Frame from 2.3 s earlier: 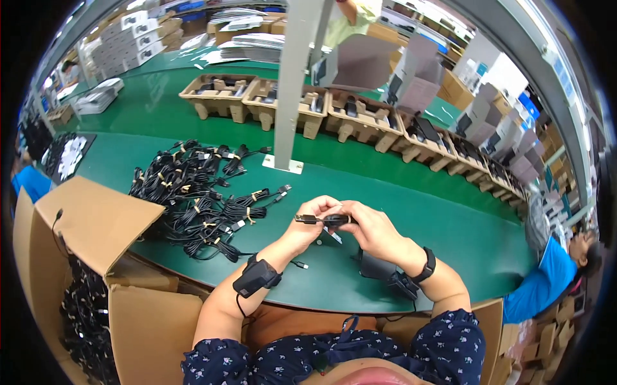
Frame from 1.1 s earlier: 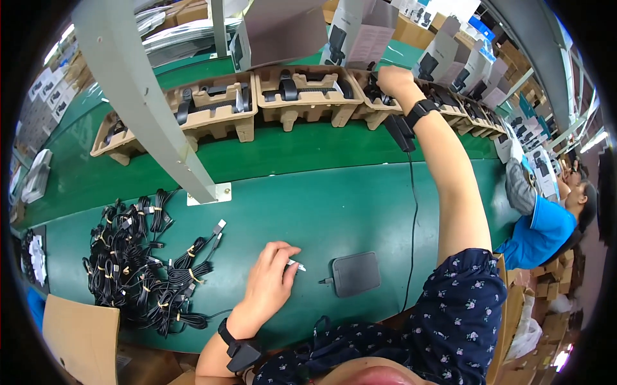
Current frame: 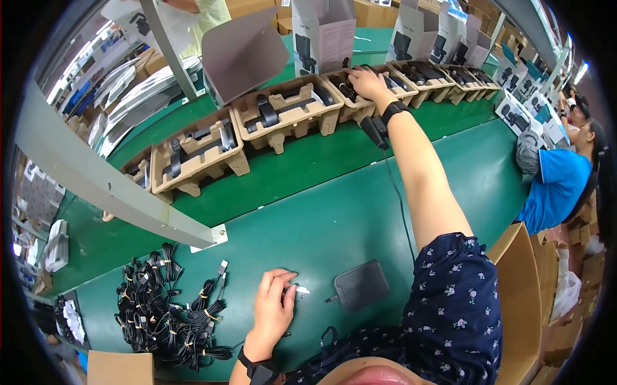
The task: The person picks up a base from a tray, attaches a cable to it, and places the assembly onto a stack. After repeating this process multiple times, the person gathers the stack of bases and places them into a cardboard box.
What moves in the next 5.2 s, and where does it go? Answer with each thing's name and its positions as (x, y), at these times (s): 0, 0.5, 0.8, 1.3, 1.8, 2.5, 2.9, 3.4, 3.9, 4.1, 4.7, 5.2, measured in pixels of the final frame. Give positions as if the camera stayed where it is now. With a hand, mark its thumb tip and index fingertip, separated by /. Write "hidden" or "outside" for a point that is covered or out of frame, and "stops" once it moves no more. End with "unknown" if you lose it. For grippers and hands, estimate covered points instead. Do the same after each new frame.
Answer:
flat black square base: (362, 285) (362, 285) (362, 285) (352, 269) (354, 248) (339, 215) (318, 284) (300, 269) (327, 131) (349, 72) (337, 83) (333, 77)
bundled black USB cable: (205, 294) (205, 294) (205, 294) (205, 294) (263, 280) (277, 280) (285, 281) (259, 280) (274, 274) (273, 272) (269, 271) (266, 273)
bundled black USB cable: (208, 314) (208, 314) (208, 314) (208, 314) (218, 319) (230, 309) stops
left hand: (292, 288)/(293, 276) (287, 290)/(287, 280) (284, 278)/(284, 269) (243, 268)/(228, 255) (269, 270)/(261, 264) (285, 275)/(276, 267) (301, 275)/(285, 255) (274, 260)/(271, 260) (291, 284)/(271, 257) (276, 287)/(267, 268) (273, 290)/(263, 273) (269, 291)/(262, 276)
right hand: (351, 77)/(345, 69) (355, 74)/(360, 62) (348, 176)/(339, 144) (363, 271)/(350, 235) (371, 245)/(340, 218) (353, 203)/(351, 186) (315, 252)/(309, 246) (313, 266)/(295, 248) (341, 146)/(343, 140) (359, 84)/(360, 77) (348, 79)/(347, 81) (344, 73)/(346, 71)

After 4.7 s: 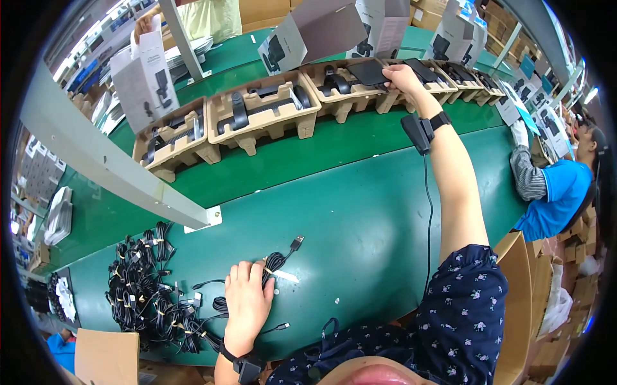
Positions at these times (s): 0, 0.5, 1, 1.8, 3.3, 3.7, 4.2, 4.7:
bundled black USB cable: (271, 265) (268, 266) (271, 260) (249, 254) (349, 77) (341, 70) hidden hidden
left hand: (272, 283)/(264, 264) (268, 284)/(262, 267) (266, 271)/(265, 259) (279, 245)/(299, 242) (271, 270)/(276, 261) (270, 270)/(273, 263) (267, 266)/(271, 261) (228, 241)/(231, 236)
right hand: (382, 70)/(380, 72) (377, 63)/(379, 61) (276, 234)/(257, 209) (257, 239)/(238, 204) (348, 62)/(350, 62) (339, 65)/(346, 61) (349, 72)/(348, 65) (524, 241)/(528, 233)

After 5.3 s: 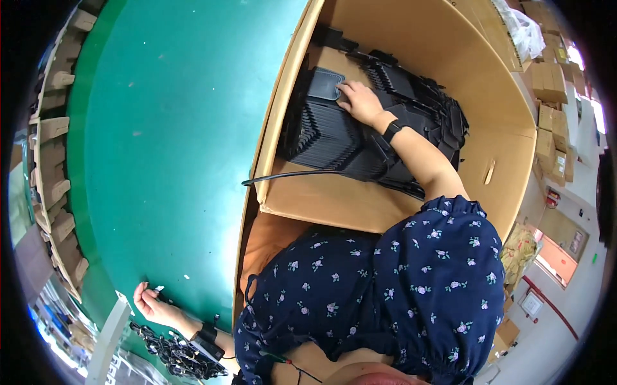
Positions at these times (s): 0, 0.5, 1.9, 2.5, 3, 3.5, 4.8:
stack of black square bases: (323, 127) (322, 124) (330, 133) (334, 123) (357, 110) (238, 106) (167, 291)
left hand: (145, 290)/(144, 284) (144, 293)/(143, 288) (143, 292)/(142, 288) (145, 291)/(146, 288) (149, 288)/(151, 284) (150, 279)/(152, 273) (150, 275)/(138, 277)
right hand: (345, 101)/(345, 84) (340, 140)/(334, 93) (327, 138)/(343, 96) (328, 135)/(342, 96) (354, 112)/(361, 86) (253, 131)/(208, 15) (144, 250)/(126, 240)

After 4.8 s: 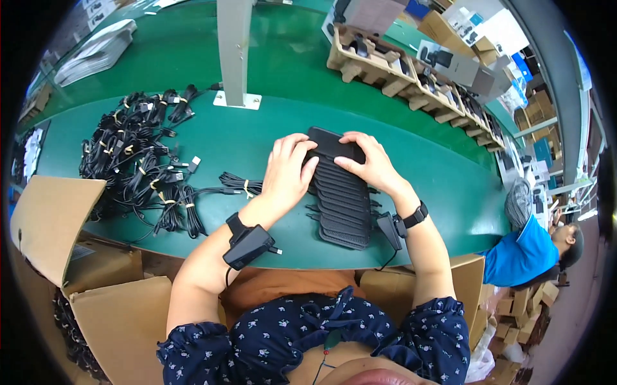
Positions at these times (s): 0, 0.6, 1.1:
flat black square base: (333, 143) (318, 151) (313, 128)
left hand: (316, 161)/(314, 145) (305, 147)/(297, 128) (288, 126)/(275, 109)
right hand: (342, 163)/(345, 142) (332, 176)/(332, 138) (349, 139)/(348, 113)

